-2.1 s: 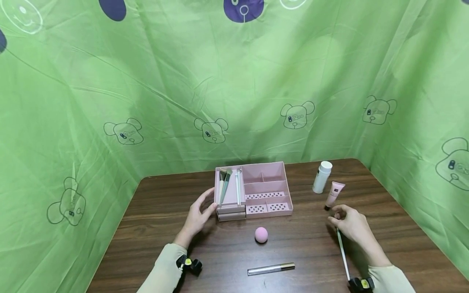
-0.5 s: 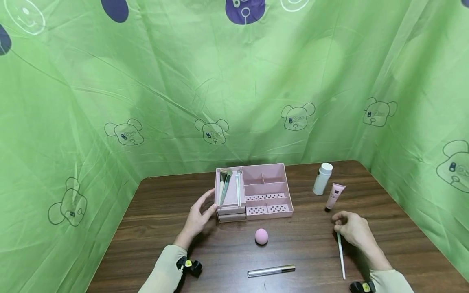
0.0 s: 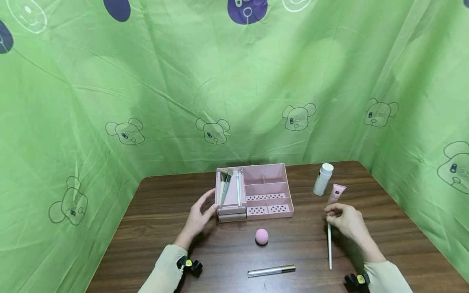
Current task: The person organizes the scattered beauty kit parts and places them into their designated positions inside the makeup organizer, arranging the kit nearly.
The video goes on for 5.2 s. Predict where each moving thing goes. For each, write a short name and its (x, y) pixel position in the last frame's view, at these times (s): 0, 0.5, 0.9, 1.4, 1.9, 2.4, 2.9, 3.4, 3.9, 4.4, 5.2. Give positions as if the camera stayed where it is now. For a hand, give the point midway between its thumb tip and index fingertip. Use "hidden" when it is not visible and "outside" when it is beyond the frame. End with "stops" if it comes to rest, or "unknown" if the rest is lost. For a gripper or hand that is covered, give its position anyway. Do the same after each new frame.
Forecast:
thin white makeup brush: (330, 241) (316, 230) (305, 223) (285, 206) (266, 197) (252, 187) (239, 179) (233, 177) (231, 176) (231, 187) (231, 187)
right hand: (328, 216) (313, 208) (302, 199) (281, 184) (262, 173) (248, 163) (238, 155) (233, 152) (230, 156) (230, 156) (237, 157)

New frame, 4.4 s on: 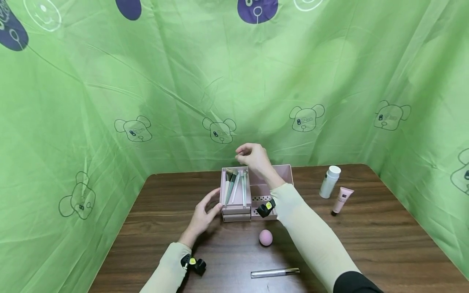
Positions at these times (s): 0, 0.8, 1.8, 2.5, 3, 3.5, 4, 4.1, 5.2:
right hand: (235, 156) (243, 157) (259, 174) (273, 195) (282, 212) (283, 231) (284, 244) (283, 246) (282, 272)

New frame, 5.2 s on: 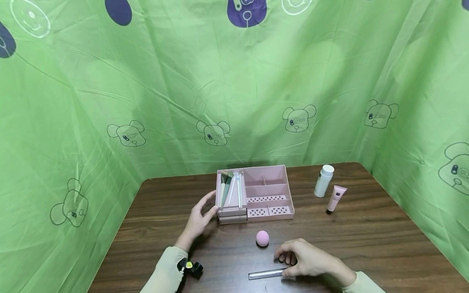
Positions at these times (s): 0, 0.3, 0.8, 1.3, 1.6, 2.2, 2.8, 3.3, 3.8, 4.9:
slim silver mascara tube: (272, 273) (272, 273) (272, 271) (273, 272) (274, 270) (276, 250) (276, 223) (275, 209) (272, 198) (266, 197)
right hand: (279, 272) (279, 275) (282, 275) (282, 275) (283, 273) (286, 253) (287, 227) (284, 212) (282, 201) (274, 187)

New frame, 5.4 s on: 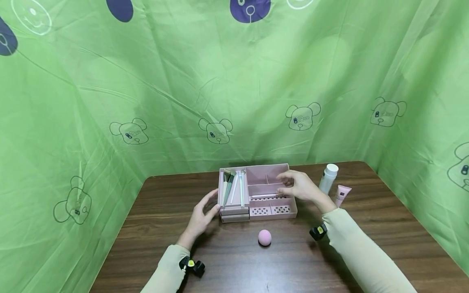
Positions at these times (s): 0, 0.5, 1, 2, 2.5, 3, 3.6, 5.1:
pink makeup sponge: (265, 237) (265, 237) (265, 237) (265, 237) (265, 237) (265, 237) (264, 238) (260, 212)
right hand: (277, 185) (277, 186) (276, 190) (271, 209) (266, 223) (263, 238) (262, 240) (259, 212)

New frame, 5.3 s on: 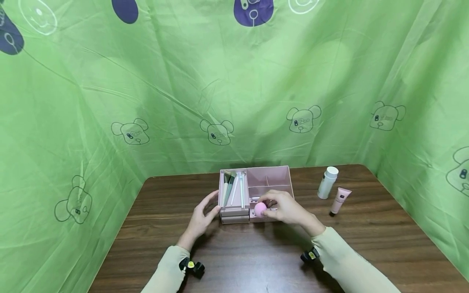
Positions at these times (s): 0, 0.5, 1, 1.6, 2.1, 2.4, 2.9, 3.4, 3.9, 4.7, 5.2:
right hand: (259, 209) (258, 203) (256, 207) (256, 210) (257, 210) (259, 209) (267, 201) (282, 190) (302, 183) (330, 176) (339, 177)

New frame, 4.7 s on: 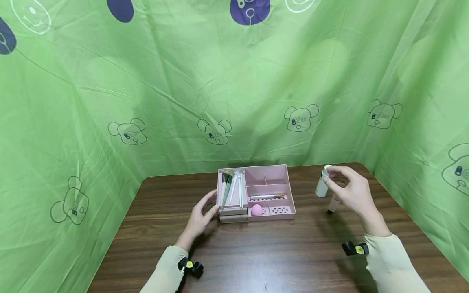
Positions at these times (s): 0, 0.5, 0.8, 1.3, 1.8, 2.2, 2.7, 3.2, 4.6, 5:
pink cream tube with black cap: (335, 202) (335, 202) (335, 202) (335, 202) (336, 199) (334, 198) (333, 198) (324, 192) (278, 169) (269, 167)
right hand: (328, 175) (337, 176) (340, 178) (341, 185) (339, 191) (337, 199) (336, 198) (326, 191) (279, 169) (270, 166)

